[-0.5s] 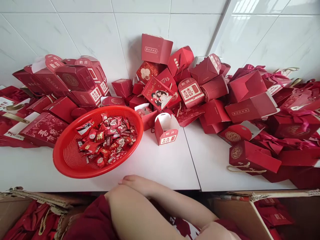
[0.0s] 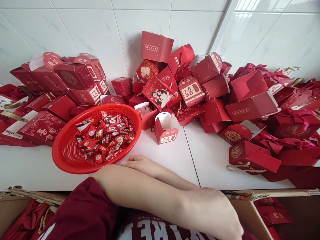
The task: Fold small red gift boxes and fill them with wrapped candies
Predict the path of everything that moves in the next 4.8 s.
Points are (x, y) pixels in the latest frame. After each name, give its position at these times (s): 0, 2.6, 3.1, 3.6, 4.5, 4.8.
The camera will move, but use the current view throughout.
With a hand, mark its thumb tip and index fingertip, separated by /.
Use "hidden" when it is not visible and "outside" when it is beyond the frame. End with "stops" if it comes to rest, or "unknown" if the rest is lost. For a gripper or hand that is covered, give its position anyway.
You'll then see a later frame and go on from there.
red gift box with double-happiness panel: (166, 129) (157, 135) (156, 135) (155, 136) stops
right hand: (116, 163)/(118, 171) (162, 142)/(153, 142) (161, 145)/(152, 145) (158, 147)/(152, 144) (169, 150)/(167, 154) (168, 140)/(167, 144)

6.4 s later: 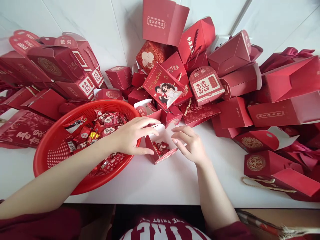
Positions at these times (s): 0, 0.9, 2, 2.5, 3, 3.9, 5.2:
red gift box with double-happiness panel: (161, 144) (167, 145) (165, 142) (165, 145) (165, 146) (162, 141) (62, 97)
left hand: (153, 153)/(157, 139) (155, 144)/(147, 144) (157, 149)/(164, 139) (158, 151)/(164, 142) (160, 157)/(164, 146) (152, 145)/(163, 127) (61, 95)/(50, 88)
right hand: (174, 142)/(171, 140) (180, 141)/(182, 150) (167, 138)/(166, 127) (170, 134)/(168, 131) (169, 134)/(170, 135) (175, 129)/(169, 131) (166, 136)/(166, 139)

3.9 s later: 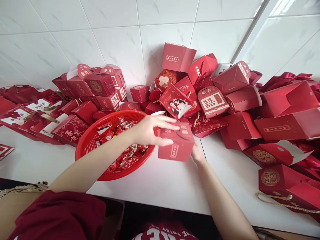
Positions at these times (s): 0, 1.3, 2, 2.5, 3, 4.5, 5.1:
red gift box with double-happiness panel: (176, 141) (101, 105) (105, 105) (101, 107) stops
small red gift box with cord handles: (162, 122) (162, 122) (162, 122) (162, 122) (162, 122) (174, 151) (174, 153)
left hand: (169, 142)/(177, 129) (100, 104)/(94, 99) (107, 112)/(95, 100) (136, 109)/(137, 97) (209, 177)/(215, 166) (175, 160)/(163, 143) (174, 163)/(158, 146)
right hand: (187, 135)/(180, 138) (177, 142)/(177, 145) (178, 144)/(177, 146) (179, 138)/(179, 140) (176, 129)/(173, 124) (185, 157)/(179, 142) (192, 161)/(189, 142)

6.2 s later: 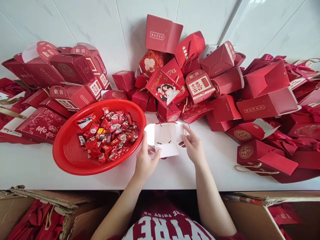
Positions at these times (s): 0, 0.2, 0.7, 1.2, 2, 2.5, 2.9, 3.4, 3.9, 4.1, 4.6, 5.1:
red candy packet with white dots: hidden hidden hidden hidden hidden (123, 147) (131, 127) (166, 108) (164, 115) stops
left hand: (159, 150)/(146, 132) (158, 146)/(147, 132) (158, 143)/(157, 135) (148, 149)/(151, 140) (120, 157)/(124, 148) (121, 151)/(121, 155) (132, 132)/(135, 119) (168, 109)/(166, 110) (162, 114)/(163, 114) (161, 114)/(163, 115) (156, 113)/(164, 119) (156, 114)/(164, 120)
right hand: (182, 135)/(183, 126) (185, 134)/(184, 127) (183, 137)/(179, 133) (193, 140)/(191, 134) (197, 136)/(194, 134) (186, 120)/(182, 119) (144, 133)/(142, 125) (170, 109)/(167, 105) (170, 110)/(165, 107) stops

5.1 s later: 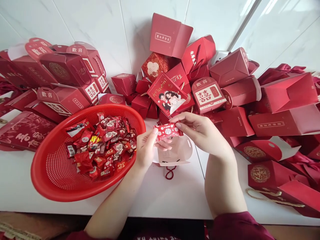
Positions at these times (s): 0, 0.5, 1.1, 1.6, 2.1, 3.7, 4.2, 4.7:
red candy packet with white dots: (168, 131) (168, 130) (169, 131) (178, 136) (178, 139) hidden hidden (173, 151)
dark red and white wrapped candy: hidden hidden hidden hidden hidden hidden (112, 145) (173, 135)
left hand: (158, 128)/(167, 134) (159, 128)/(167, 134) (159, 128)/(167, 135) (166, 136)/(171, 144) (165, 135)/(168, 146) unknown
right hand: (177, 124)/(170, 122) (179, 124)/(170, 124) (180, 126)/(169, 125) (182, 140)/(170, 129) (180, 143)/(169, 131) (123, 154)/(120, 156) (122, 148)/(115, 151) (175, 143)/(165, 130)

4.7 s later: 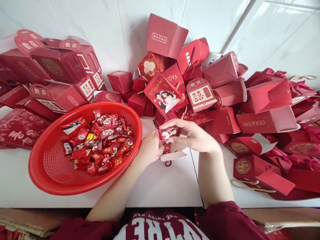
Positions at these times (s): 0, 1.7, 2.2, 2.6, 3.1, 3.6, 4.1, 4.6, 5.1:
small red gift box with cord handles: (171, 146) (170, 137) (170, 137) (173, 139) (176, 142) (173, 141) stops
dark red and white wrapped candy: (168, 133) hidden hidden hidden (173, 139) hidden hidden hidden hidden
red and orange wrapped candy: hidden hidden (99, 146) (125, 135) (198, 123) (172, 141) (172, 141) (172, 141) hidden
left hand: (162, 144)/(168, 135) (162, 136)/(161, 133) (157, 139)/(162, 134) unknown
right hand: (169, 140)/(160, 129) (109, 150)/(107, 156) (108, 151)/(107, 156) (131, 136)/(122, 139) (199, 127)/(192, 122) (186, 132)/(177, 128) (193, 132)/(190, 129) (191, 142)/(182, 134) (179, 146)/(175, 137)

